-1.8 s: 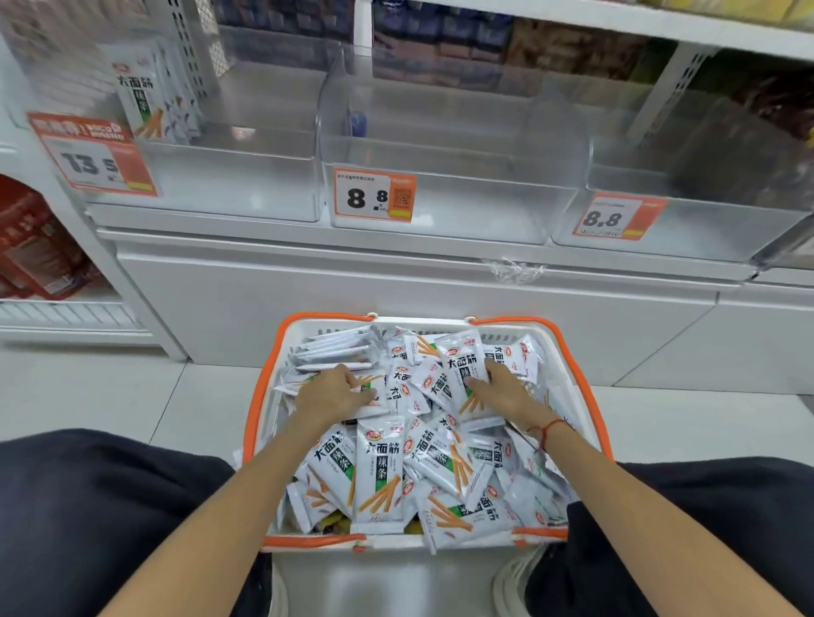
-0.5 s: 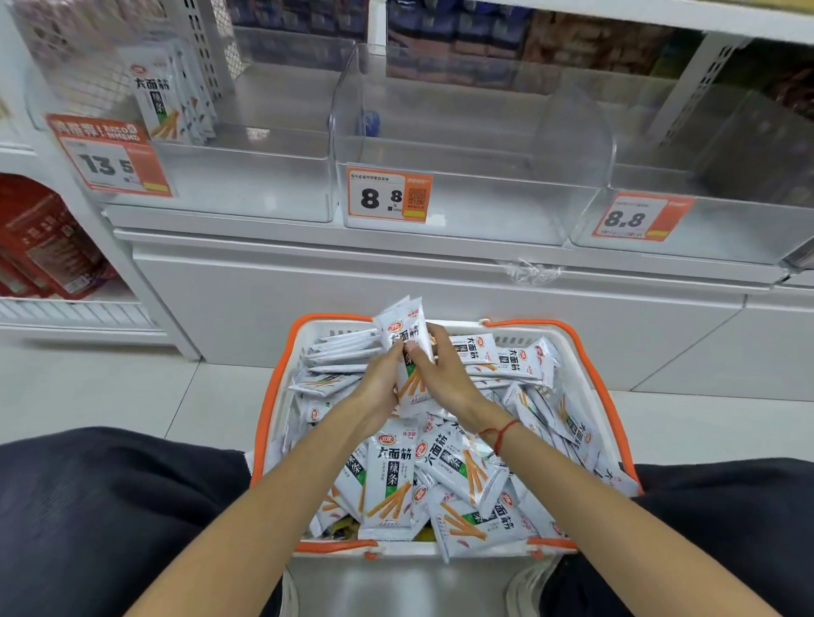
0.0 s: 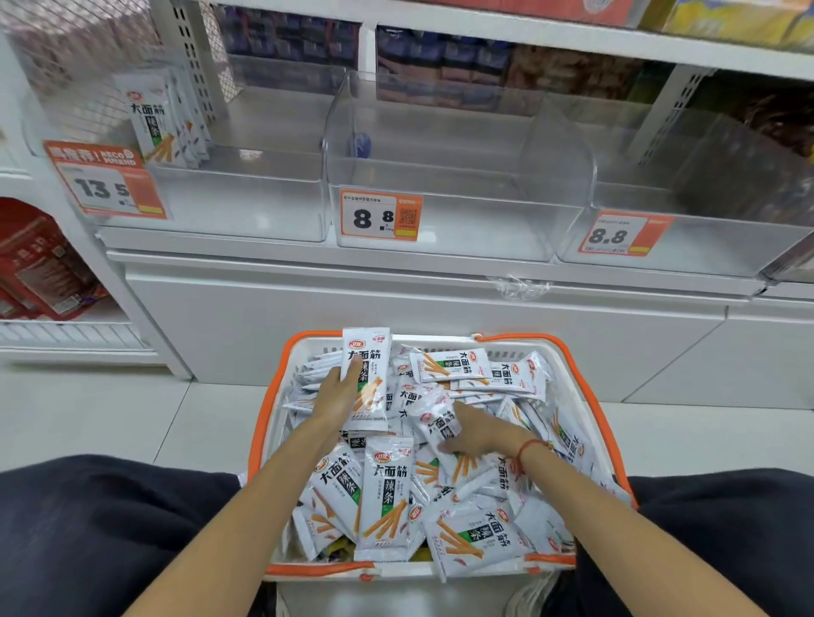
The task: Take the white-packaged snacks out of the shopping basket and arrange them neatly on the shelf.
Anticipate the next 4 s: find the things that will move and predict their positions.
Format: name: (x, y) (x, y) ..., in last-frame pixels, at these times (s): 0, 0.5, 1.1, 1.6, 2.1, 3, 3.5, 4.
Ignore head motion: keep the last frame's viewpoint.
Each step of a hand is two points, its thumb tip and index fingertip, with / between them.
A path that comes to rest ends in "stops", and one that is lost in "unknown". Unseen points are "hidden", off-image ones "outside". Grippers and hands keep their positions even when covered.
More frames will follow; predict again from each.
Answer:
stack of white snack packets: (366, 377) (394, 372) (371, 377) (363, 367) (298, 259) (150, 102) (159, 144) (152, 142)
left hand: (360, 352)/(347, 362) (382, 365)/(391, 367) (369, 370)/(382, 376) (362, 351)/(368, 360) (279, 216)/(305, 244) (131, 75)/(126, 83) (145, 143)/(151, 143) (124, 134)/(153, 135)
right hand: (435, 446)/(446, 410) (404, 369)/(404, 356) (478, 427)/(467, 407) (431, 361)/(440, 363) (310, 267)/(291, 271) (169, 100)/(159, 102) (164, 146)/(177, 125) (161, 153)/(181, 133)

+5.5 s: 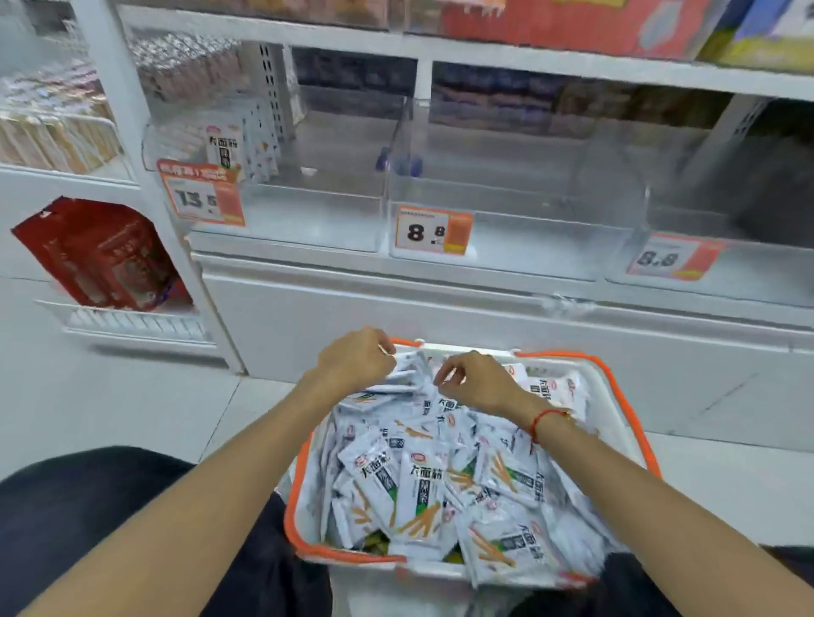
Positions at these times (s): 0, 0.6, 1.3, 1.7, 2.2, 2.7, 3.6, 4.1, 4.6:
stack of white snack packets: hidden (438, 440) (358, 375) (378, 389) (381, 390) (366, 380) (374, 376) stops
left hand: (384, 358)/(395, 352) (426, 441)/(412, 419) (359, 384)/(356, 364) (375, 385)/(371, 372) (380, 382)/(373, 374) (357, 377)/(374, 371) (372, 369)/(380, 364) (367, 377)/(374, 373) (371, 374)/(368, 365)
right hand: (443, 389)/(435, 388) (447, 437)/(460, 422) (389, 494)/(417, 485) (457, 403)/(453, 391) (438, 389)/(434, 381) (442, 430)/(451, 411) (433, 379)/(433, 370) (436, 453)/(442, 435) (462, 377)/(455, 370)

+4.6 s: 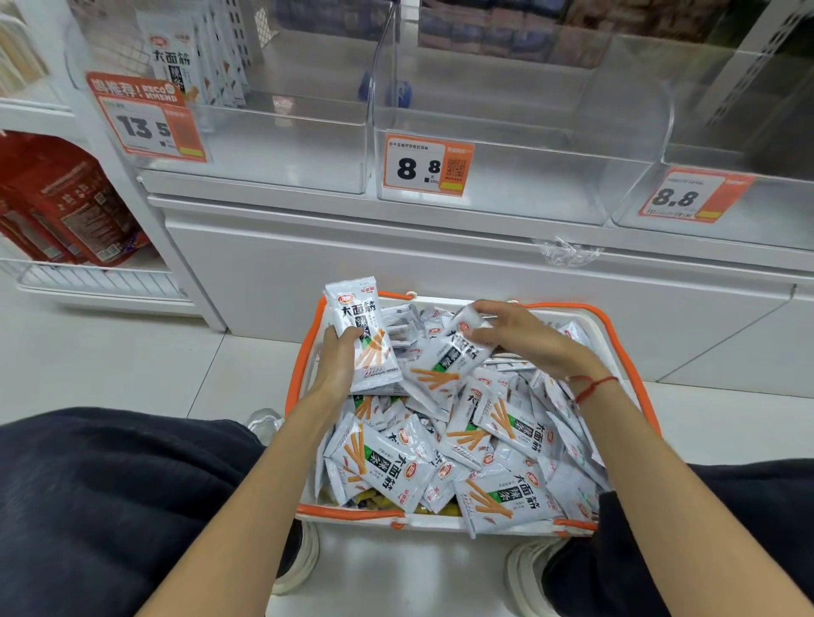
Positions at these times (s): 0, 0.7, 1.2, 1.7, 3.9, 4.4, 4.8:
stack of white snack packets: (364, 333) (408, 358) (303, 231) (211, 22) (177, 77) (168, 64) (157, 70)
left hand: (360, 329)/(357, 319) (408, 343)/(399, 343) (292, 226)/(321, 228) (197, 4)/(218, 34) unknown
right hand: (459, 330)/(451, 322) (411, 319)/(433, 289) (314, 233)/(309, 222) (232, 34)/(223, 36) (185, 114)/(200, 96) (225, 97)/(224, 90) (324, 206)/(315, 202)

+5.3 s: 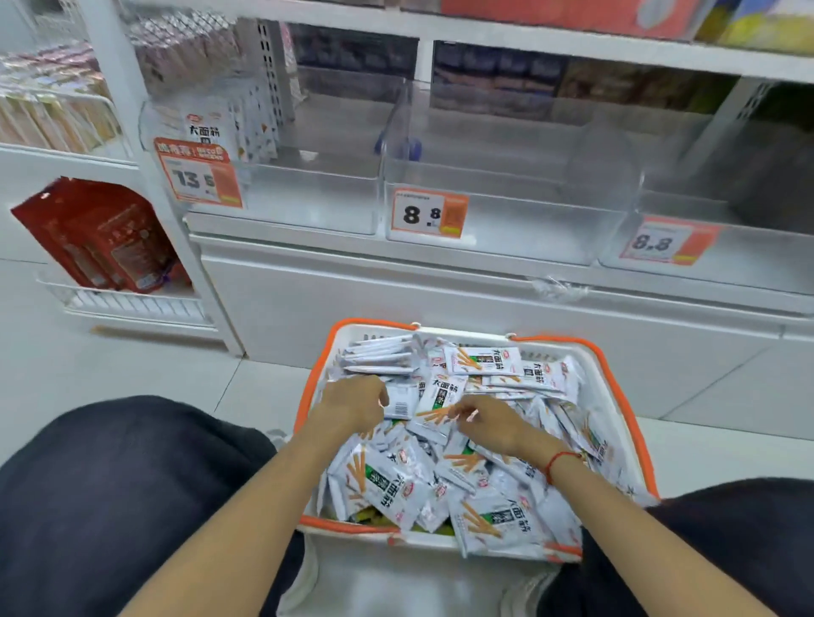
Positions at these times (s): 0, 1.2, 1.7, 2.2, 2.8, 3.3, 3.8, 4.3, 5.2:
stack of white snack packets: hidden (391, 382) (416, 378) (410, 375) (404, 381) (420, 380) (416, 377) (414, 380) (430, 387)
left hand: (373, 404)/(387, 400) (389, 382)/(397, 381) (412, 365)/(403, 373) (418, 372)/(413, 374) (405, 381)/(400, 370) (402, 368)/(414, 384) (426, 369)/(413, 367) (408, 377)/(418, 382) (428, 381)/(431, 392)
right hand: (457, 421)/(447, 419) (454, 412)/(458, 409) (420, 384)/(427, 380) (460, 453)/(486, 400) (477, 439)/(490, 437) (433, 379)/(438, 366) (474, 372)/(468, 369) (501, 444)/(496, 411) (447, 396)/(445, 352)

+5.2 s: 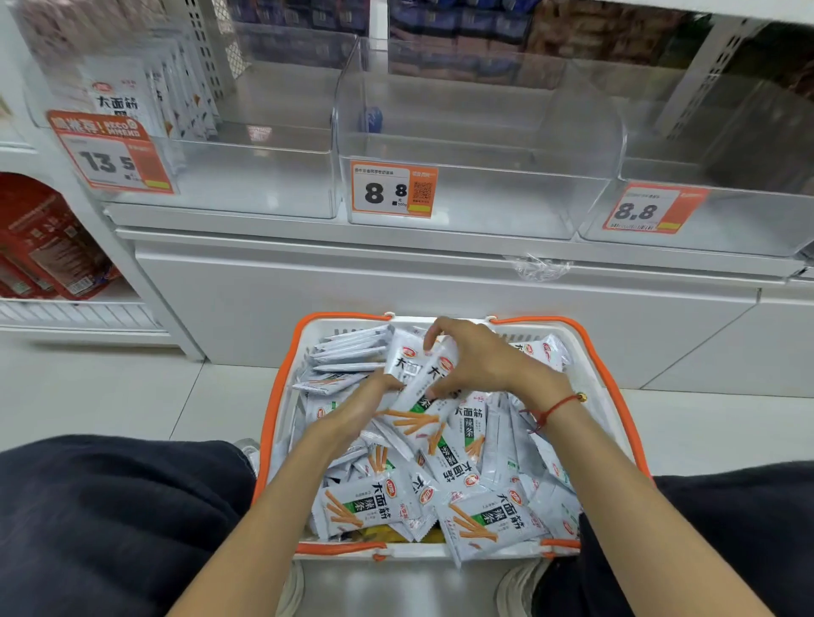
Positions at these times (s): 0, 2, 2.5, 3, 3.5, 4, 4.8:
stack of white snack packets: (407, 385) (134, 116) (122, 114) (121, 116) (110, 107) stops
left hand: (405, 377)/(410, 388) (106, 124)/(78, 101) (84, 109)/(90, 56) (75, 102)/(107, 119) (136, 86)/(162, 87) (331, 364)/(349, 350) (355, 378)/(347, 347)
right hand: (427, 394)/(422, 344) (139, 147)/(155, 138) unknown

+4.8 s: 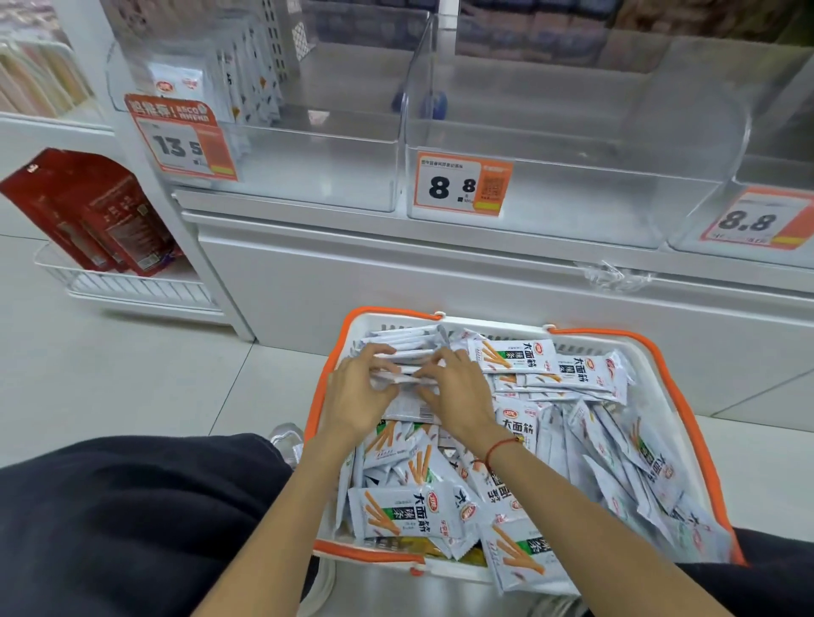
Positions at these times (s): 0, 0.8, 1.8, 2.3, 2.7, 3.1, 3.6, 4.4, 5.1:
stack of white snack packets: (403, 370) (380, 358) (406, 377) (418, 382) (415, 390) (430, 406) (420, 386) (415, 360) (421, 345)
left hand: (403, 381)/(396, 348) (367, 344)/(380, 345) (399, 363)/(393, 347) (408, 360)/(402, 357) (400, 375)/(417, 385) (414, 362)/(436, 379) (415, 365)/(418, 362) (408, 335)/(395, 333) (400, 341)/(426, 343)
right hand: (416, 379)/(415, 363) (432, 403)/(429, 371) (458, 372)/(450, 368) (515, 386)/(512, 375) (465, 401)/(449, 386) (457, 408)/(423, 400) (486, 432)/(510, 447) (496, 408)/(469, 396) (421, 326)/(447, 311)

